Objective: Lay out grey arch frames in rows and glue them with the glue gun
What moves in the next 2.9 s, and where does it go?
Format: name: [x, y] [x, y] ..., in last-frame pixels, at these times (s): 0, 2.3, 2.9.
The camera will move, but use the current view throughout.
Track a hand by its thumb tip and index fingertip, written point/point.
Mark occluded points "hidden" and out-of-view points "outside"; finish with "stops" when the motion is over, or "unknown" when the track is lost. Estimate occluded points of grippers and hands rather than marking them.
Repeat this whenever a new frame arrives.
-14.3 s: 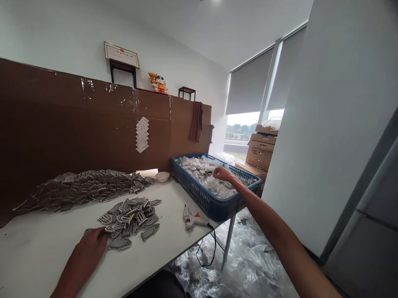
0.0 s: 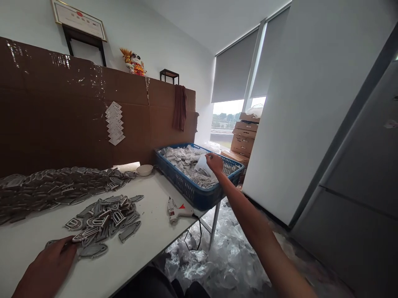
clear plastic bag: [203, 165] [207, 179] [199, 163]
right hand: [206, 155]/[205, 155] [202, 162]/[202, 162] [206, 157]/[204, 157]

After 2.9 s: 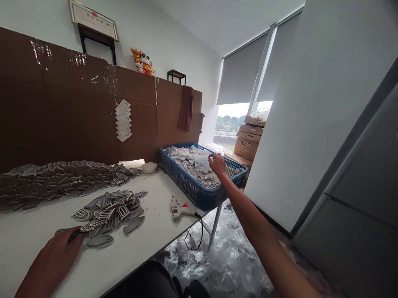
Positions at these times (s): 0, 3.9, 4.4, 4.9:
handful of grey arch frames: hidden [200, 183] [198, 181] [173, 165]
right hand: [210, 158]/[208, 158] [196, 187]/[199, 182] [198, 183]/[200, 179] [161, 164]/[166, 160]

